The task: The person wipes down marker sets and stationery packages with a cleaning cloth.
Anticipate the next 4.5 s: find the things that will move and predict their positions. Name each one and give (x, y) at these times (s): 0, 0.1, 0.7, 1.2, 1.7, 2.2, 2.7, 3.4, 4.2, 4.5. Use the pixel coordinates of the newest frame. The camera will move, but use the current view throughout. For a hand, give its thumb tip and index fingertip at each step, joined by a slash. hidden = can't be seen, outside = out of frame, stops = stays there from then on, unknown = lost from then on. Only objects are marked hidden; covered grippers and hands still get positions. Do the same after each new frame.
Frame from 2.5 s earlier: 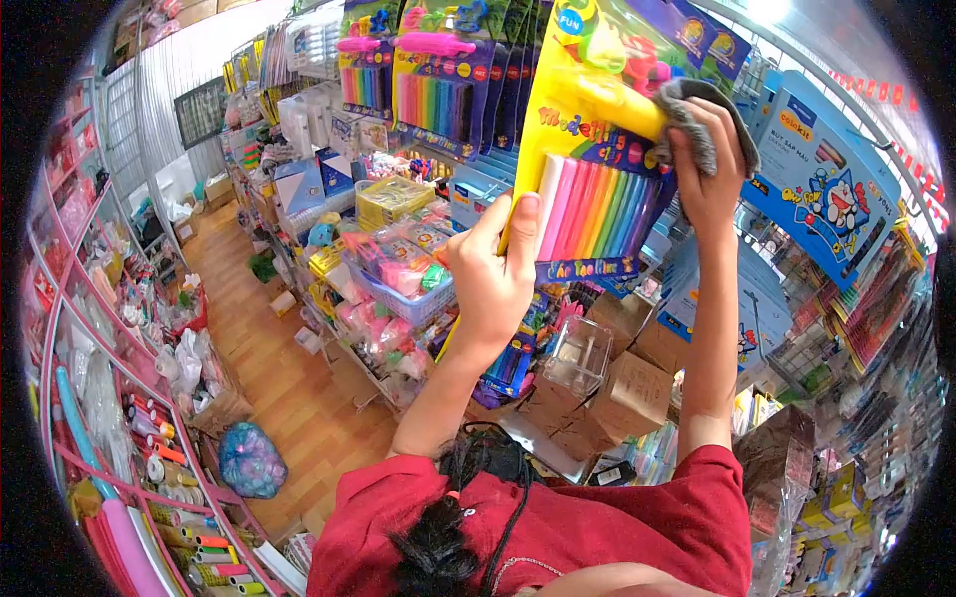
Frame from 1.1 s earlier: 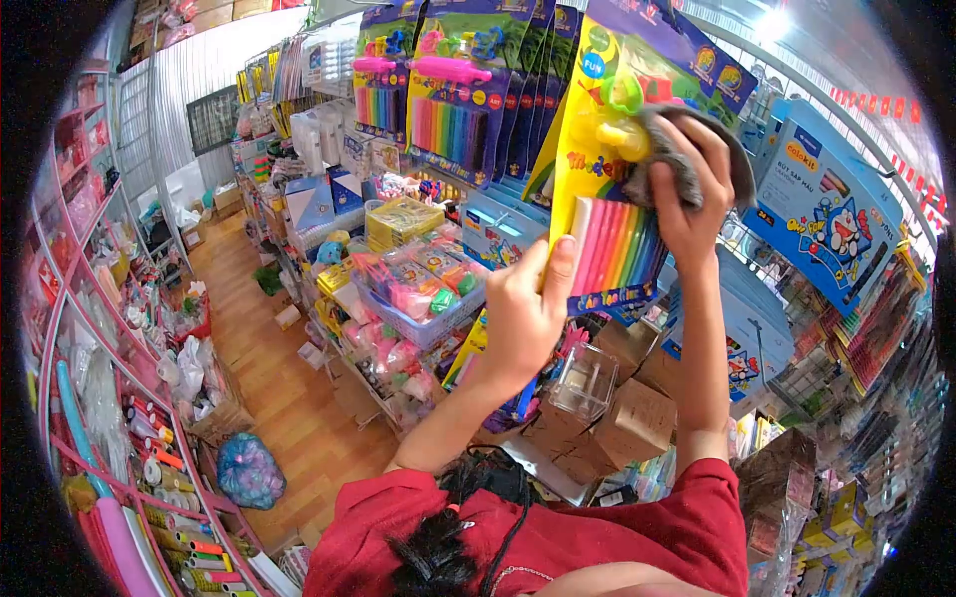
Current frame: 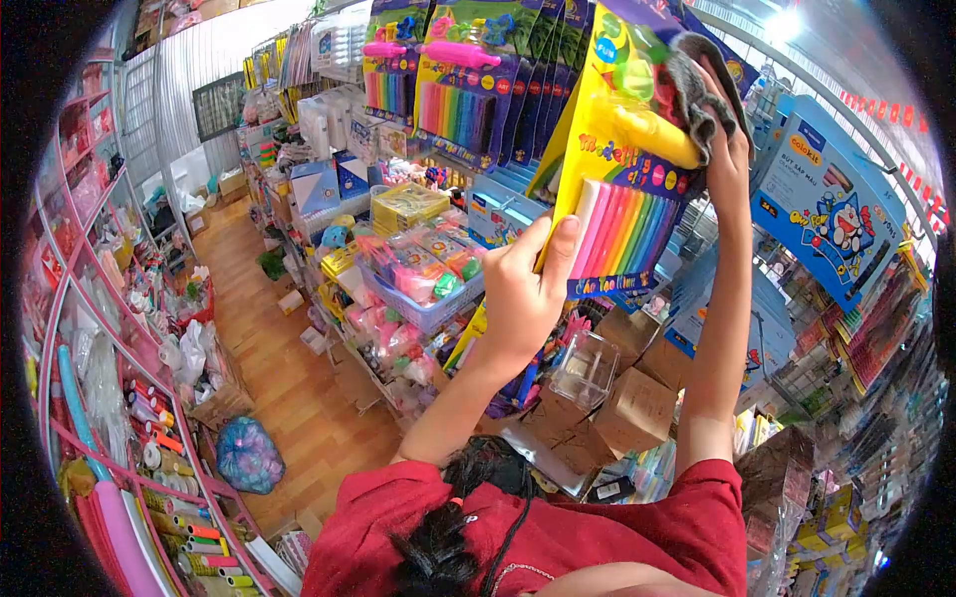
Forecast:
grey cleaning cloth: (702, 93) (704, 98) (707, 96) (707, 101) (631, 48) (680, 59) (690, 80) (704, 111) (589, 192) (652, 236)
modelling clay pack with yellow rolling pin: (627, 157) (634, 153) (652, 164) (634, 157) (632, 144) (622, 149) (621, 139) (606, 150) (616, 138) (618, 171)
left hand: (572, 220)/(561, 249) (580, 225)/(566, 249) (604, 246)/(591, 235) (574, 228)/(566, 227) (566, 216)/(563, 219) (543, 213)/(534, 245) (552, 208)/(548, 208) (543, 203)/(549, 228) (547, 214)/(549, 219) (557, 216)/(555, 243)
right hand: (703, 105)/(690, 69) (702, 111)/(696, 70) (701, 89)/(697, 58) (684, 95)/(687, 59) (626, 53)/(590, 12) (677, 80)/(662, 42) (670, 117)/(642, 74) (692, 126)/(703, 84) (562, 224)/(573, 172) (629, 254)/(660, 212)

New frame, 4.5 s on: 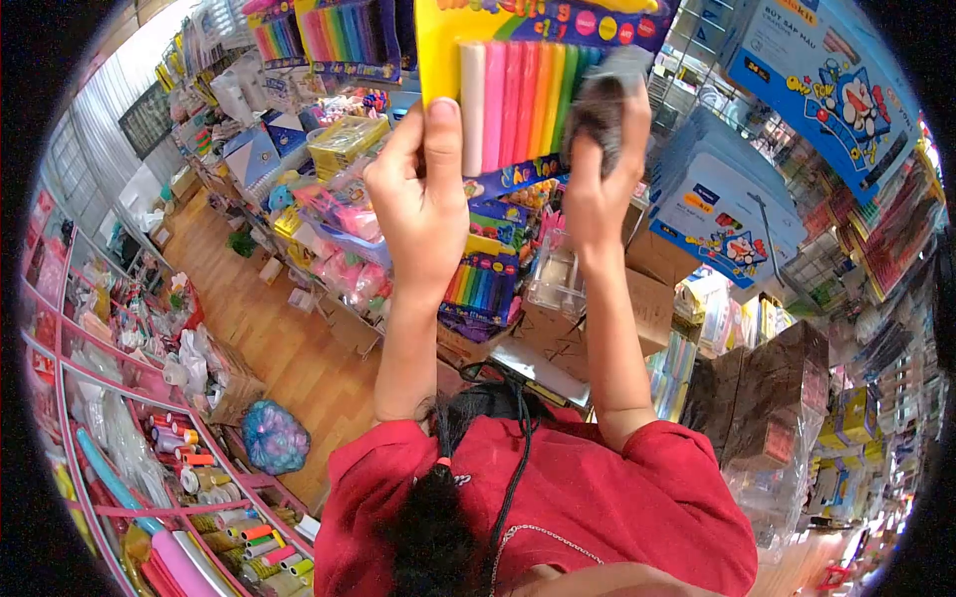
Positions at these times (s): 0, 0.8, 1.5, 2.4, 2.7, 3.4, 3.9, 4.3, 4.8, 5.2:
grey cleaning cloth: (605, 107) (592, 123) (539, 260) (447, 222) (438, 221) (680, 207) hidden (646, 63) outside outside
modelling clay pack with yellow rolling pin: (535, 30) (546, 27) (572, 4) (572, 4) (546, 1) (695, 9) (664, 43) (698, 32) (555, 30) outside
left hand: (445, 105)/(459, 141) (436, 107)/(458, 134) (422, 288)/(440, 182) (429, 226)/(445, 209) (420, 230)/(432, 211) (660, 288)/(648, 139) unknown
right hand: (578, 135)/(611, 76) (541, 133)/(601, 80) (558, 261)/(583, 210) (554, 162)/(535, 92) (568, 130)/(521, 52) (697, 203)/(745, 113) (661, 211)/(673, 116) (675, 212)/(669, 118) (532, 193)/(561, 109) (509, 216)/(586, 93)

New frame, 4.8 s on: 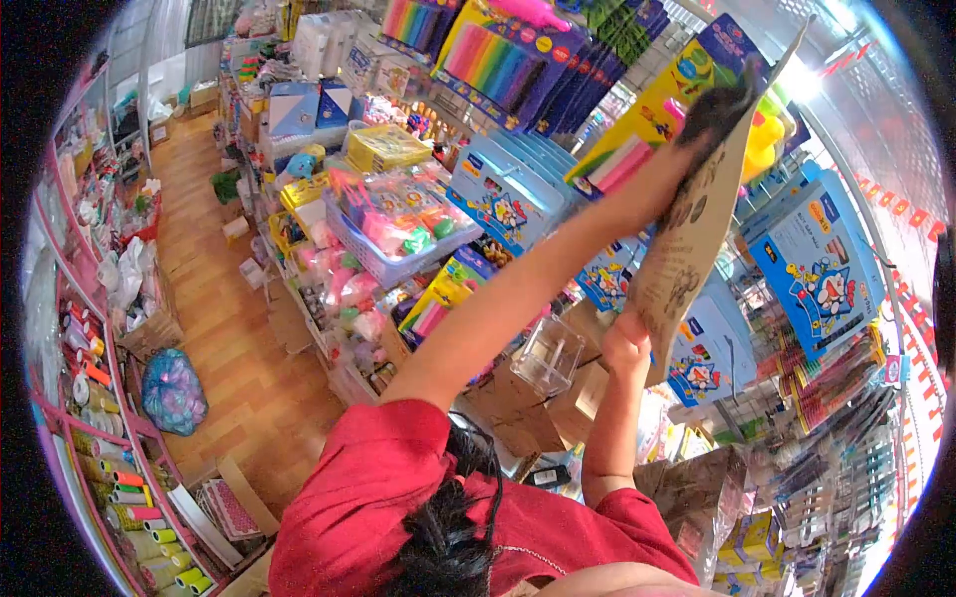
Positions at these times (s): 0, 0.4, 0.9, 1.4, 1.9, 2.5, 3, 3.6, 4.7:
grey cleaning cloth: (714, 119) (753, 137) (707, 182) (639, 244) (554, 315) (337, 311) (524, 378) (494, 372) (491, 314)
modelling clay pack with yellow rolling pin: (710, 209) (746, 206) (689, 140) (727, 153) (738, 135) (505, 247) (521, 331) (510, 350) (473, 357)
left hand: (701, 157)/(712, 146) (750, 144)/(741, 133) (643, 180)/(644, 158) (589, 235)/(601, 209) (551, 145)/(599, 145) (425, 331)/(402, 293) (514, 422)/(547, 357) (480, 390)/(496, 358) (469, 327)/(502, 289)
right hand: (614, 290)/(671, 247) (615, 302)/(712, 257) (578, 272)/(639, 208) (592, 347)/(643, 236) (740, 364)/(723, 332) (610, 347)/(554, 248) (576, 341)/(501, 291) (557, 351)/(498, 319) (500, 358)/(450, 341)

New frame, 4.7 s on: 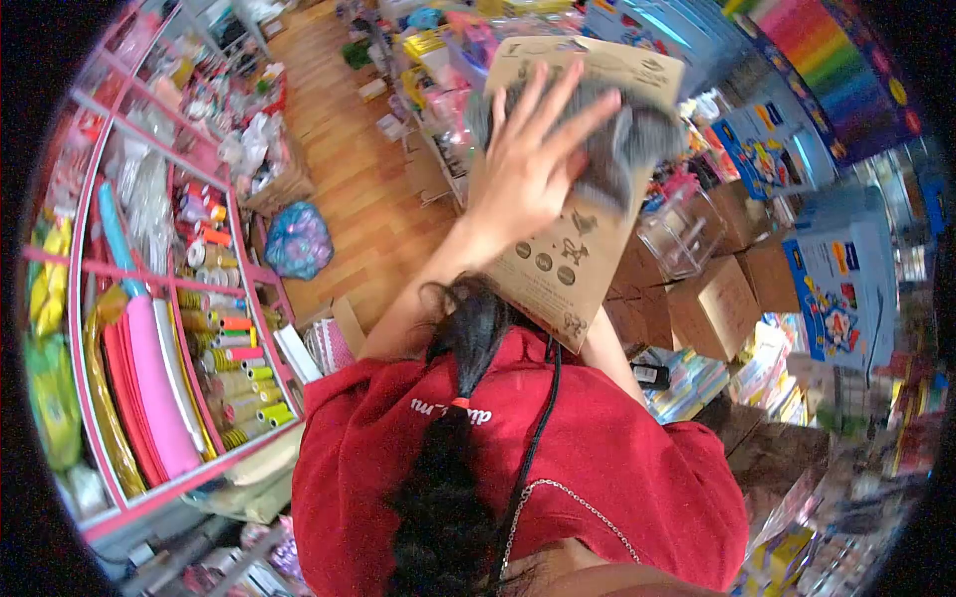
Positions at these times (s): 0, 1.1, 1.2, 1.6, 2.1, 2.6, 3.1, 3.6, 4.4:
grey cleaning cloth: (605, 137) (533, 146) (537, 200) (530, 223) (305, 194) (357, 200) (467, 177) (481, 193) (453, 95)
modelling clay pack with yellow rolling pin: (575, 187) (551, 163) (559, 151) (513, 149) (432, 147) (481, 155) (507, 120) (533, 118) (545, 132)
left hand: (578, 152)/(618, 103) (517, 174)/(518, 132) (541, 244)/(542, 185) (532, 263)/(535, 199) (317, 208)/(343, 189) (379, 193)/(375, 187) (499, 207)/(495, 153) (509, 222)/(487, 166) (476, 138)/(474, 118)
right hand: (617, 205)/(565, 178) (554, 161)/(506, 161) (564, 168)/(516, 168) (547, 176)/(505, 179) (544, 166)/(513, 146) (549, 173)/(491, 162) (545, 183)/(492, 157) (555, 178)/(488, 155) (497, 236)/(494, 251)

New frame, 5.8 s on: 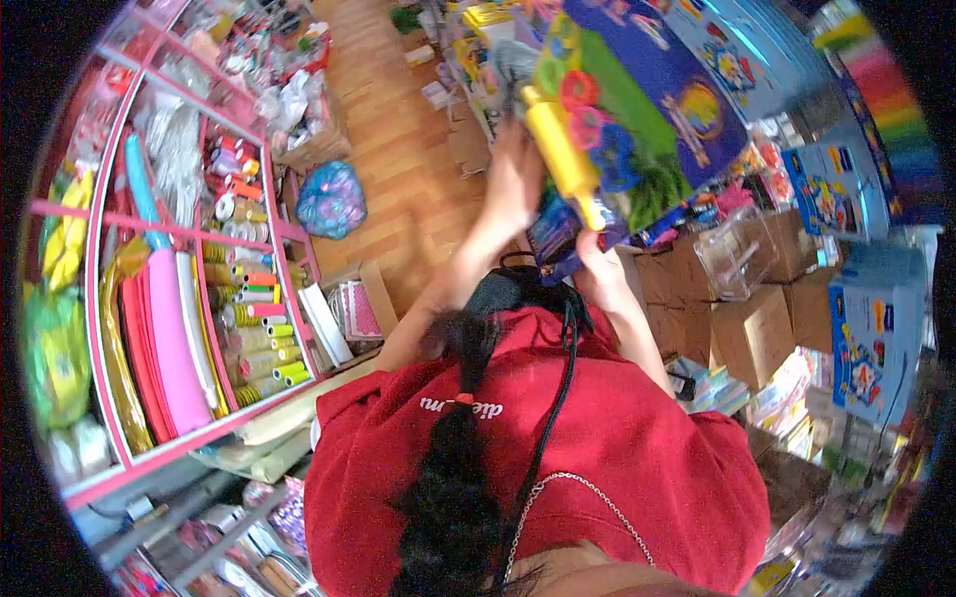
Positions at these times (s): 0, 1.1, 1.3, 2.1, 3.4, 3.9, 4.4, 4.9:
grey cleaning cloth: (512, 75) (567, 66) (575, 113) (525, 193) (579, 120) (631, 245) (725, 275) (821, 344)
modelling clay pack with yellow rolling pin: (605, 134) (573, 153) (583, 133) (612, 193) (664, 182) stops
left hand: (538, 146)/(548, 127) (565, 96)/(568, 82) (590, 162)/(587, 135) (536, 159)/(554, 168) (606, 138)/(581, 124) (652, 218)/(665, 236) (864, 89)/(826, 11) unknown
right hand: (578, 232)/(556, 201) (556, 217)/(545, 192) (557, 216)/(558, 190) (656, 200)/(636, 199) (649, 256)/(647, 239) (654, 226)/(674, 201) (758, 286)/(778, 273) (846, 409)/(860, 366)

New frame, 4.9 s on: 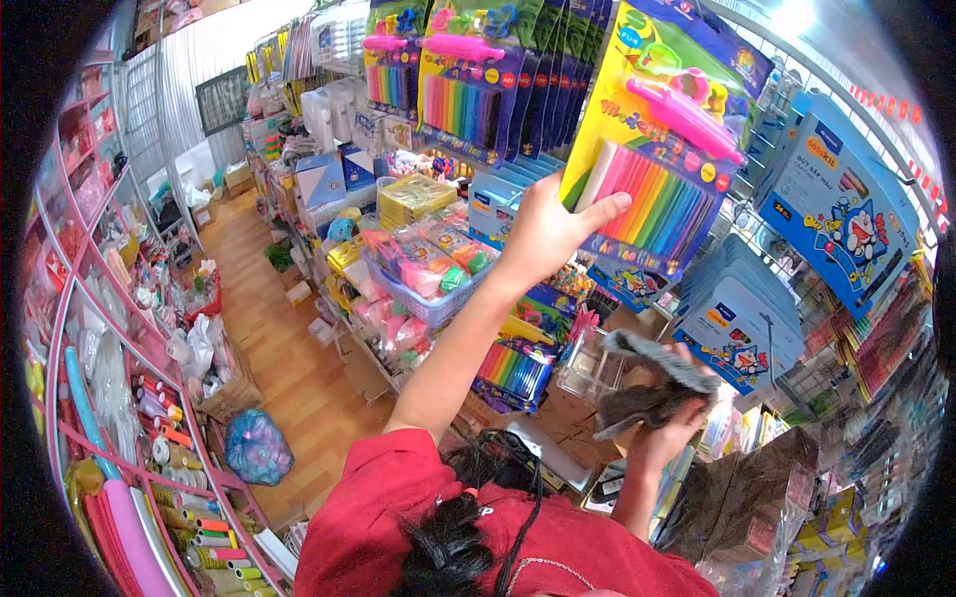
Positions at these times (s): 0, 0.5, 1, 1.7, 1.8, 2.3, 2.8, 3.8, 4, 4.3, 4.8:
grey cleaning cloth: (654, 385) (806, 301) (637, 178) (654, 180) (674, 188) (633, 182) (639, 234) (655, 233) (638, 255) (615, 234) (602, 215)
modelling clay pack with pink rolling pin: (662, 142) (669, 152) (654, 147) (655, 161) (655, 166) (668, 163) (661, 161) (648, 148) (652, 155) (665, 154) (649, 147)
left hand: (626, 203)/(606, 192) (584, 207)/(605, 217) (589, 199)/(591, 214) (593, 209)/(592, 210) (596, 211)/(600, 210) (588, 208)/(591, 230) (578, 203)/(598, 219) (554, 185)/(563, 212) (559, 192)/(573, 221) (539, 208)/(593, 204) (561, 213)/(564, 187)
right hand: (704, 402)/(702, 368) (828, 314)/(858, 341) (604, 192)/(610, 159) (642, 197)/(647, 172) (664, 203)/(670, 178) (604, 203)/(590, 151) (580, 257)/(589, 206) (642, 245)/(652, 236) (628, 258)/(654, 237) (563, 257)/(574, 213) (581, 243)/(578, 198)

